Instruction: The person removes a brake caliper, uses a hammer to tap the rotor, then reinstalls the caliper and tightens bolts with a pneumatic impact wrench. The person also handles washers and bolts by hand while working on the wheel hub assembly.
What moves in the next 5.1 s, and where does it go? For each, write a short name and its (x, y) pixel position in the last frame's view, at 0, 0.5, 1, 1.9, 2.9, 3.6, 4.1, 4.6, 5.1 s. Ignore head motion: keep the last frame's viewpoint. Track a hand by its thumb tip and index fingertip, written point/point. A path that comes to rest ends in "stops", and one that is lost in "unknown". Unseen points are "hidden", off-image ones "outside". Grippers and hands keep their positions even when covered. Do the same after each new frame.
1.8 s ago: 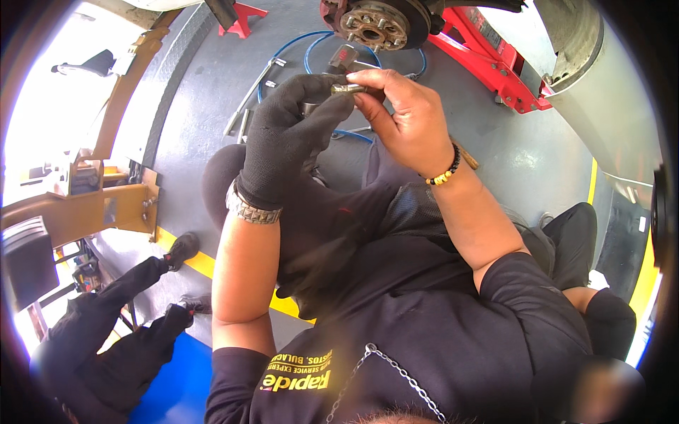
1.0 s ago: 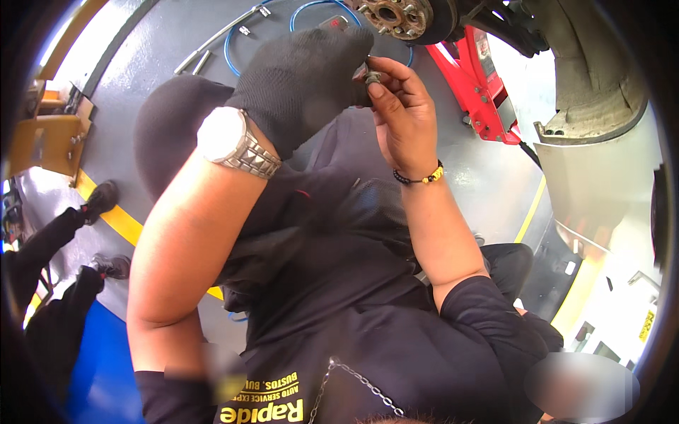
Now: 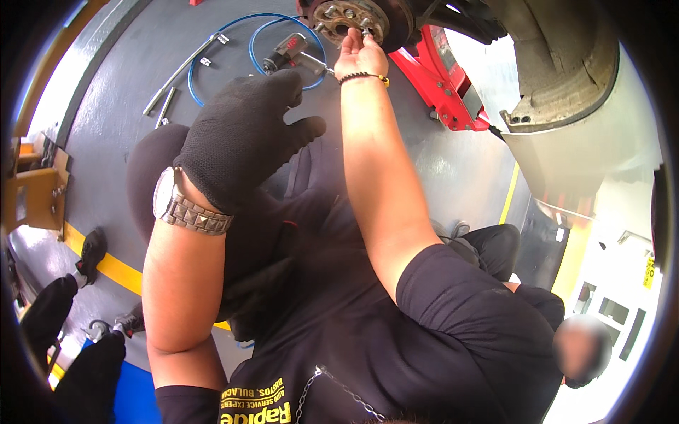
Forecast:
chrome socket wrench with short handle: (309, 107) (300, 105) (314, 113) (333, 106) (296, 44) (310, 6) (330, 33) (342, 49) (349, 44)
short metal lug nut: (367, 33) (363, 31) (357, 30) (348, 28) (354, 33) (352, 34) (370, 35) stops
left hand: (314, 124)/(292, 99) (339, 124)/(313, 101) (357, 134)/(326, 119) (365, 119)/(337, 104) (309, 60)/(306, 25) (297, 23)/outside (341, 84)/(359, 72) (350, 57)/(319, 48) (353, 49)/(338, 48)
right hand: (372, 39)/(366, 35) (369, 38)/(361, 34) (362, 30)/(357, 24) (352, 33)/(346, 24) (364, 33)/(360, 24) (357, 37)/(351, 28) (359, 50)/(336, 44) (347, 32)/(330, 44) (353, 39)/(336, 43)

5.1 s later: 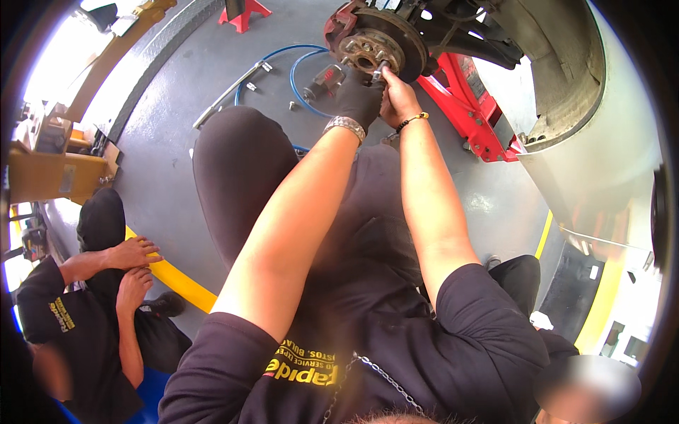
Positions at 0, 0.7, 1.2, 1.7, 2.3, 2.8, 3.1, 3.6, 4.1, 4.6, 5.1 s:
left hand: (381, 77)/(368, 76) (380, 71)/(373, 71) (394, 73)/(379, 64) (391, 74)/(377, 72) (383, 73)/(370, 72) (372, 87)/(364, 85) (378, 86)/(372, 84) (384, 85)/(373, 81) (379, 86)/(368, 84) (383, 83)/(372, 86) (381, 83)/(373, 90)
right hand: (381, 68)/(367, 71) (391, 61)/(385, 62) (392, 59)/(383, 64) (388, 59)/(379, 63) (386, 65)/(377, 66) (370, 77)/(363, 84) (377, 75)/(371, 80) (390, 75)/(381, 77) (381, 72)/(372, 76) (384, 73)/(376, 78) (384, 78)/(375, 80)

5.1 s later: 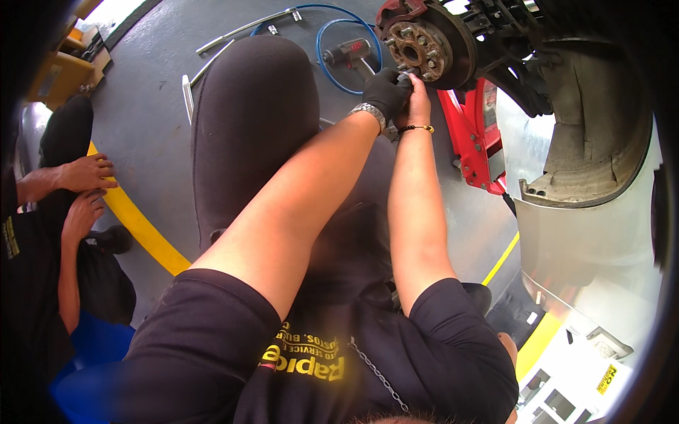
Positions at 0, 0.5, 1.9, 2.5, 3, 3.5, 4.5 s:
chrome socket wrench with short handle: (405, 76) (410, 48) (403, 44) (410, 51) (414, 44) (353, 68) (387, 46)
left hand: (410, 77)/(398, 80) (411, 52)/(401, 51) (410, 52)/(398, 35) (418, 50)/(408, 39) (419, 46)/(411, 38) (334, 51)/(336, 53) (391, 46)/(381, 43)
right hand: (413, 74)/(403, 72) (415, 46)/(399, 44) (415, 37)/(405, 32) (429, 45)/(415, 39) (467, 10)/(489, 11) (451, 10)/(466, 10) (463, 10)/(474, 18)

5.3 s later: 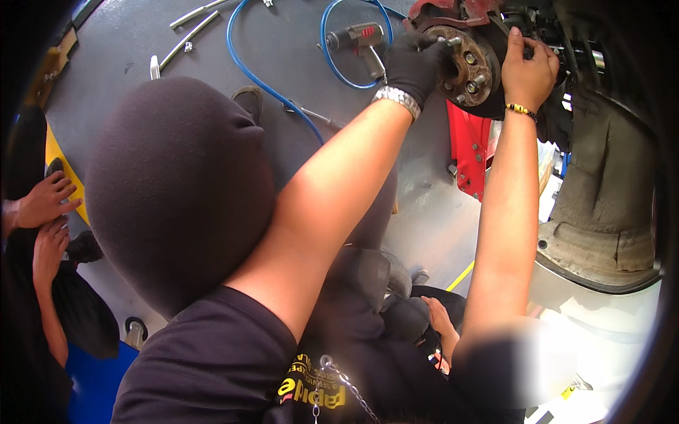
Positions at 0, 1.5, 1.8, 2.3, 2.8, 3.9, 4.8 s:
chrome socket wrench with short handle: (435, 46) (433, 46) (432, 49) (424, 49) (414, 49) (425, 42) (427, 50)
left hand: (446, 48)/(437, 45) (435, 45)/(431, 50) (441, 45)/(432, 48) (437, 45)/(425, 36) (401, 42)/(397, 39) (432, 45)/(402, 15) (436, 48)/(391, 24)
right hand: (510, 31)/(523, 40) (519, 38)/(522, 46) (521, 44)/(527, 51) (518, 42)/(524, 48) (524, 51)/(528, 58) (525, 45)/(527, 52) (528, 49)/(530, 57)

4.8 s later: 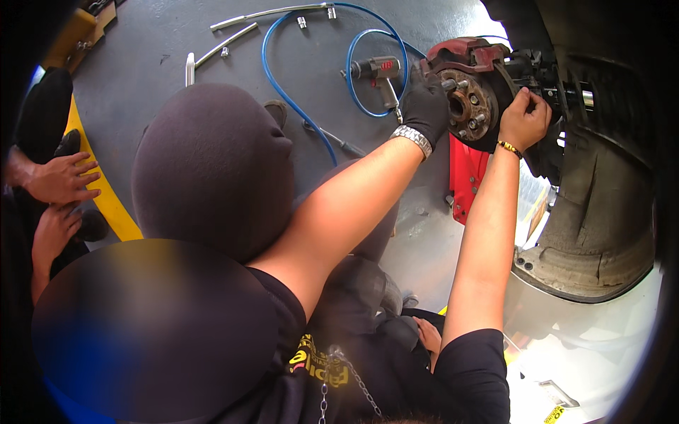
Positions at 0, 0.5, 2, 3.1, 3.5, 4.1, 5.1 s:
chrome socket wrench with short handle: (437, 85) (441, 83) hidden (407, 112) (436, 119) (435, 123) (422, 114)
short metal lug nut: hidden hidden hidden (421, 92) (441, 97) (440, 95) (432, 91)
left hand: (445, 84)/(409, 59) (443, 77)/(403, 53) (334, 82)/(321, 67) (415, 92)/(418, 86) (444, 101)/(436, 93) (442, 103)/(432, 98) (432, 90)/(428, 91)
right hand: (524, 88)/(526, 94) (523, 86)/(526, 92) (520, 90)/(522, 95) (525, 86)/(529, 95) (526, 85)/(530, 95) (524, 85)/(526, 92) (516, 77)/(518, 83)

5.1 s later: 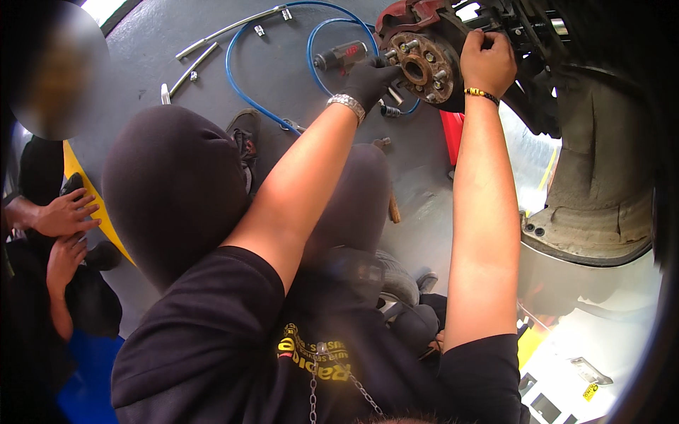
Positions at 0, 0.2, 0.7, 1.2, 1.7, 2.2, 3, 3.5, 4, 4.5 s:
chrome socket wrench with short handle: (394, 94) (391, 97) (378, 78) (383, 78) (388, 73) (388, 71) (386, 76) (390, 78) (385, 59) (375, 74)
left hand: (398, 67)/(396, 70) (405, 76)/(394, 75) (374, 67)/(380, 69) (375, 70)/(380, 71) (387, 66)/(388, 76) (384, 68)/(380, 64) (390, 67)/(371, 47) (374, 67)/(382, 75) (383, 67)/(379, 56) (371, 66)/(380, 68)

